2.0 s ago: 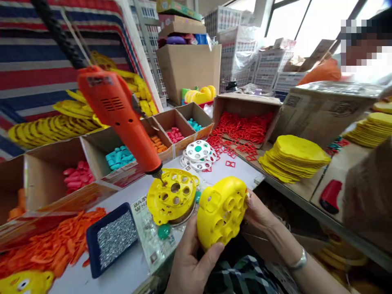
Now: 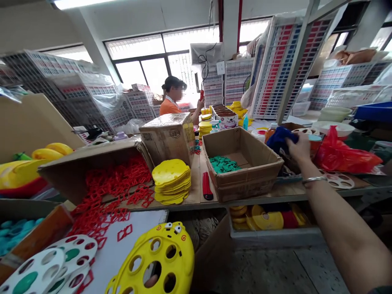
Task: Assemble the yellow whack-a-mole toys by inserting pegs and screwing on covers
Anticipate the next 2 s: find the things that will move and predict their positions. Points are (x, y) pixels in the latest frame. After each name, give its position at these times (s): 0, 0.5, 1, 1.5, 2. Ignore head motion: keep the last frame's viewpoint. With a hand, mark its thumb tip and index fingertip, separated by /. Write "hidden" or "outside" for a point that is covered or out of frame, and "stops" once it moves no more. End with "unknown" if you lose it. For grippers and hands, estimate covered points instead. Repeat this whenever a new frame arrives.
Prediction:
yellow whack-a-mole toy shell: hidden (100, 260) (79, 292) outside outside
blue cloth: (282, 140) (233, 182) (144, 257) (146, 208) outside

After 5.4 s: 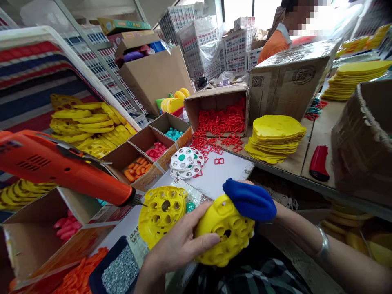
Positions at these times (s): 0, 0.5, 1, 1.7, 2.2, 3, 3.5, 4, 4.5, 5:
yellow whack-a-mole toy shell: (224, 230) (220, 202) (216, 210) (193, 189) (212, 200) (226, 168) stops
yellow whack-a-mole toy shell: (163, 212) (163, 212) (163, 212) (163, 212) (163, 212) (161, 217) (150, 205) (164, 231) (176, 226) (187, 201)
blue cloth: hidden hidden (216, 206) (215, 217) (257, 194) (245, 168) (185, 222) (208, 187) (216, 191) (239, 165)
left hand: (217, 237)/(217, 202) (219, 221)/(214, 206) (208, 216)/(196, 198) (185, 192)/(173, 183) (203, 199)/(196, 190) (179, 237)/(181, 231) (162, 235)/(163, 229) (147, 260)/(154, 268) (158, 259)/(163, 266) (190, 208)/(184, 203)

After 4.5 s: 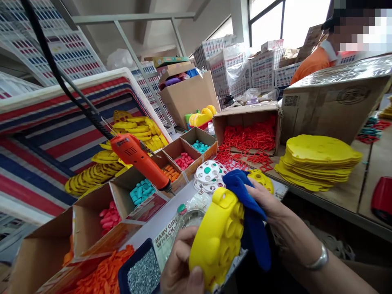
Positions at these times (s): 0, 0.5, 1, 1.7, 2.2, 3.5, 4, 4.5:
yellow whack-a-mole toy shell: (217, 237) (225, 214) (216, 215) (223, 232) (220, 223) (248, 176) hidden hidden
blue cloth: (250, 209) (282, 186) (265, 187) (234, 211) (260, 195) (290, 238) outside outside
left hand: (201, 265)/(201, 275) (225, 222)/(217, 215) (210, 232)/(200, 230) (225, 236)/(216, 226) (207, 238)/(193, 231) (233, 162)/(227, 159) outside/(135, 287) outside
right hand: (238, 184)/(231, 182) (272, 175)/(276, 169) (270, 168)/(264, 169) (233, 200)/(233, 189) (254, 177)/(254, 173) (282, 212)/(283, 222) unknown

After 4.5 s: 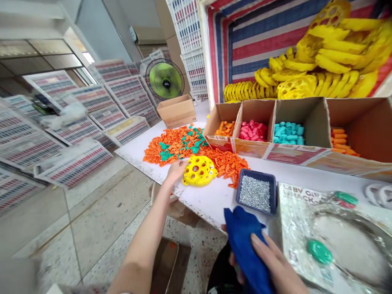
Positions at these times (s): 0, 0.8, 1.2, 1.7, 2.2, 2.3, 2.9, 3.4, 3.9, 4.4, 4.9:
yellow whack-a-mole toy shell: (199, 171) (201, 167) (214, 162) (207, 185) (199, 191) (201, 197) (210, 180) (203, 174) (199, 180) (201, 185) (201, 184)
blue cloth: (247, 247) (210, 203) (208, 183) (255, 183) (248, 185) (243, 183) (236, 210) (206, 193) (239, 189) (227, 200) (229, 207)
left hand: (188, 162)/(186, 161) (198, 169)/(196, 165) (208, 185)/(212, 178) (207, 200)/(205, 194) (190, 212)/(186, 199) (195, 218)/(192, 206) (184, 180)/(192, 168) (189, 182)/(199, 171) (171, 184)/(180, 170) (175, 188)/(185, 176) (175, 185)/(188, 174)
right hand: (250, 234)/(241, 231) (214, 185)/(216, 185) (212, 188)/(209, 164) (256, 168)/(252, 162) (257, 170)/(250, 166) (245, 174)/(243, 168) (237, 179)/(236, 180) (216, 194)/(219, 172) (244, 175)/(241, 166) (231, 186)/(230, 192) (221, 203)/(224, 200)

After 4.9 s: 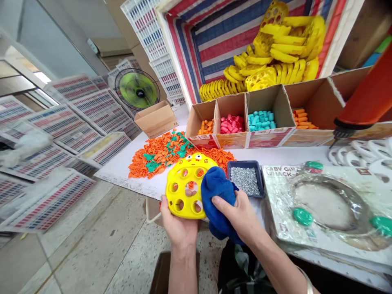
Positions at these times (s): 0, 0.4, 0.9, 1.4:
yellow whack-a-mole toy shell: (191, 187) (190, 188) (202, 201) (199, 196)
blue cloth: (219, 201) (240, 200) (238, 194) (228, 199)
left hand: (164, 195)/(176, 180) (158, 195)/(172, 183) (172, 195)/(189, 197) (167, 200)/(184, 195)
right hand: (211, 199)/(215, 196) (247, 173)/(228, 177) (236, 176)/(226, 181) (228, 186)/(226, 186)

